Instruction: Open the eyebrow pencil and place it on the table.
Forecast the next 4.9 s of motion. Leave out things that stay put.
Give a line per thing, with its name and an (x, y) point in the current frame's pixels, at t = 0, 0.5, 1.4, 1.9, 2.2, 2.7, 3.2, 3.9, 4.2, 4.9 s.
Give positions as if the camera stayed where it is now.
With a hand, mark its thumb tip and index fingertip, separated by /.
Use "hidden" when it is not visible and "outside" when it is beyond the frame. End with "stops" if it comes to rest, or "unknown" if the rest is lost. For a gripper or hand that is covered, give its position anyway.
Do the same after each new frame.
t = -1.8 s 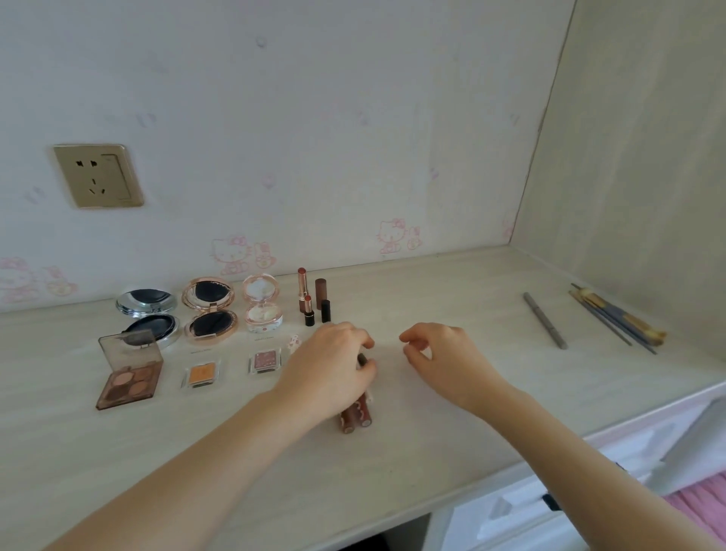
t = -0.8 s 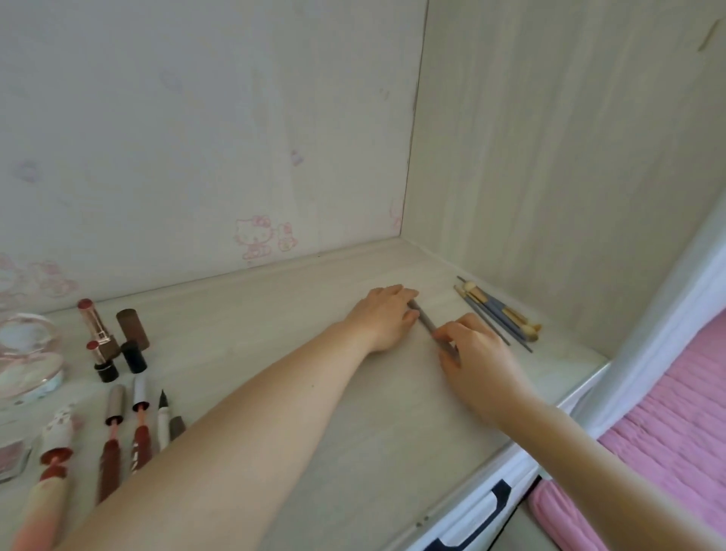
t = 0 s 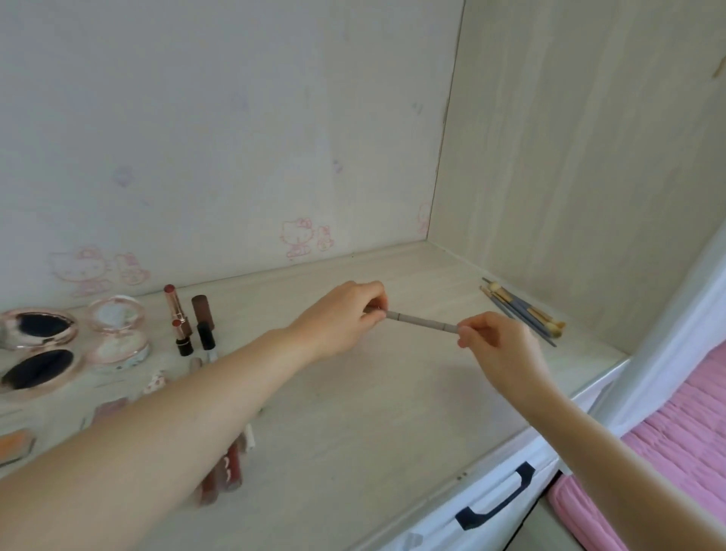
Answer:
gray eyebrow pencil: (417, 322) (225, 359) outside outside outside outside outside outside outside (255, 383)
small gray pencil cap: hidden hidden hidden outside outside outside outside outside outside (282, 359)
left hand: (384, 311)/(385, 311) (174, 365)/(178, 362) outside outside outside outside outside outside outside (248, 347)/(242, 357)
right hand: (461, 328)/(456, 331) (305, 339)/(291, 367) outside outside outside outside outside outside outside (285, 366)/(286, 365)

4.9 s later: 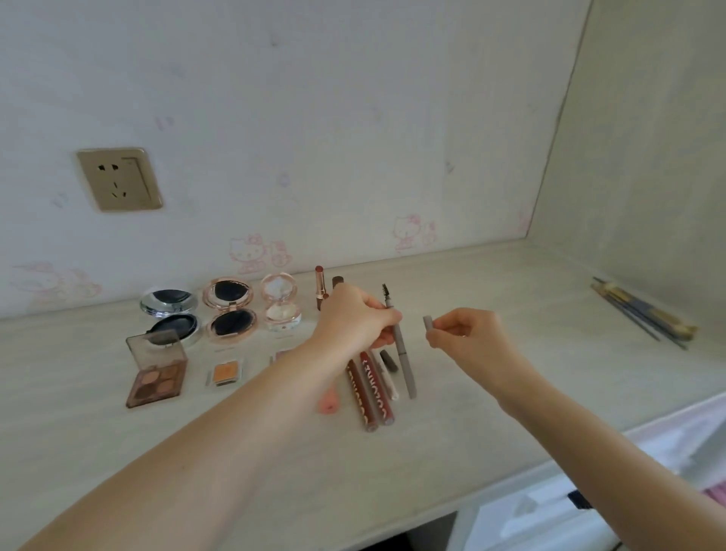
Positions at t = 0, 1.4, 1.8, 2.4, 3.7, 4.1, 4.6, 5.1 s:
gray eyebrow pencil: (400, 344) (404, 368) (414, 373) (399, 368) (385, 347) stops
small gray pencil cap: (429, 325) (434, 361) (426, 358) (404, 356) stops
left hand: (399, 314)/(393, 321) (396, 386)/(408, 371) (431, 401)/(431, 370) (421, 393)/(409, 374) (502, 349)/(508, 342) (576, 335)/(583, 333) (608, 323)/(615, 320) (611, 306)/(616, 306)
right hand: (426, 333)/(428, 332) (440, 369)/(424, 344) (432, 361)/(417, 347) (407, 360)/(396, 347) (560, 354)/(544, 333) (635, 353)/(619, 337) (682, 312)/(667, 315) (665, 304)/(664, 300)

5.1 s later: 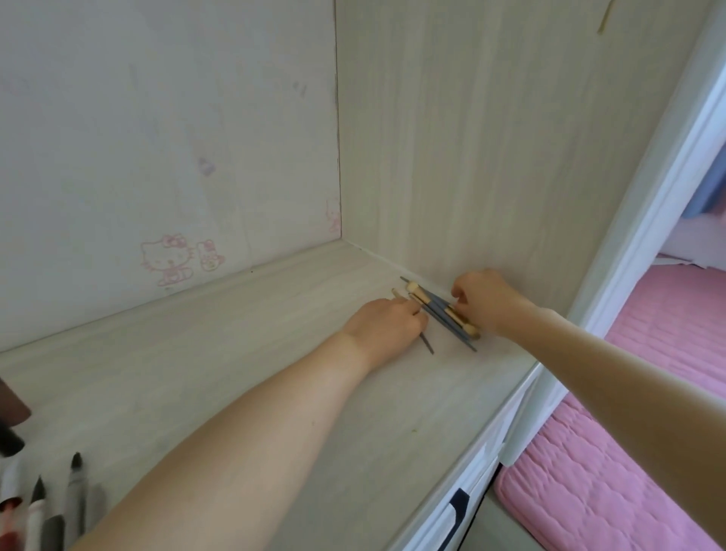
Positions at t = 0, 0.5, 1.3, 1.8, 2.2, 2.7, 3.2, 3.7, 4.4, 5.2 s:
bunch of three blue makeup brushes: (429, 318) (420, 319) (414, 328) (416, 317) (410, 324) (271, 352) hidden hidden hidden hidden
pair of blue makeup brushes: (449, 310) (447, 306) (450, 306) (463, 300) (462, 300) (397, 322) (182, 400) outside outside outside
left hand: (408, 316)/(416, 313) (402, 308)/(416, 306) (410, 319)/(414, 321) (404, 304)/(424, 291) (404, 313)/(413, 314) (302, 351)/(284, 346) outside unknown
right hand: (457, 301)/(457, 294) (453, 303)/(454, 302) (442, 311)/(459, 317) (456, 295)/(460, 318) (457, 299)/(458, 320) (393, 321)/(381, 337) (153, 399)/(128, 432) outside outside outside

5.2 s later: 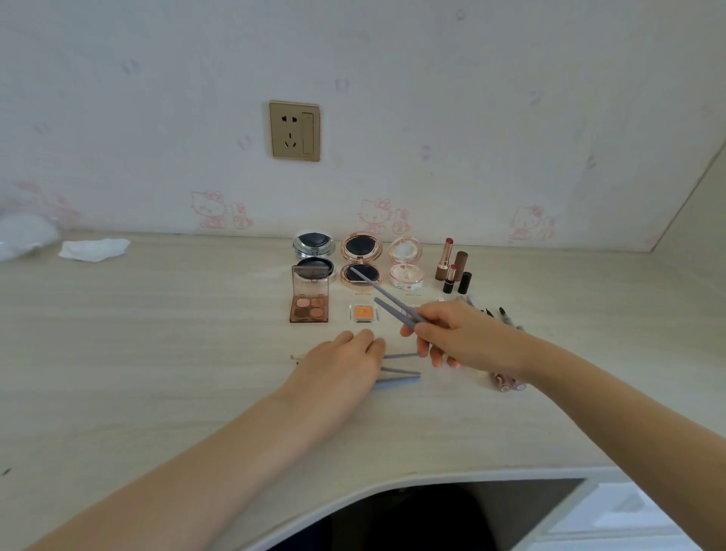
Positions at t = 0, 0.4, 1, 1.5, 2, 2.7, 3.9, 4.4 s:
pair of blue makeup brushes: (420, 323) (422, 313) (417, 317) (396, 293) (387, 295) (351, 302) (354, 339) (352, 340)
left hand: (354, 358)/(383, 331) (391, 352)/(384, 335) (370, 376)/(383, 360) (385, 320)/(398, 342) (384, 320)/(391, 328) (323, 310)/(324, 318) (339, 368)/(346, 342) (334, 370)/(342, 342)
right hand: (415, 323)/(403, 335) (418, 310)/(405, 323) (409, 313)/(396, 325) (392, 284)/(375, 293) (383, 294)/(363, 287) (401, 296)/(393, 284) (400, 332)/(393, 329) (405, 327)/(395, 317)

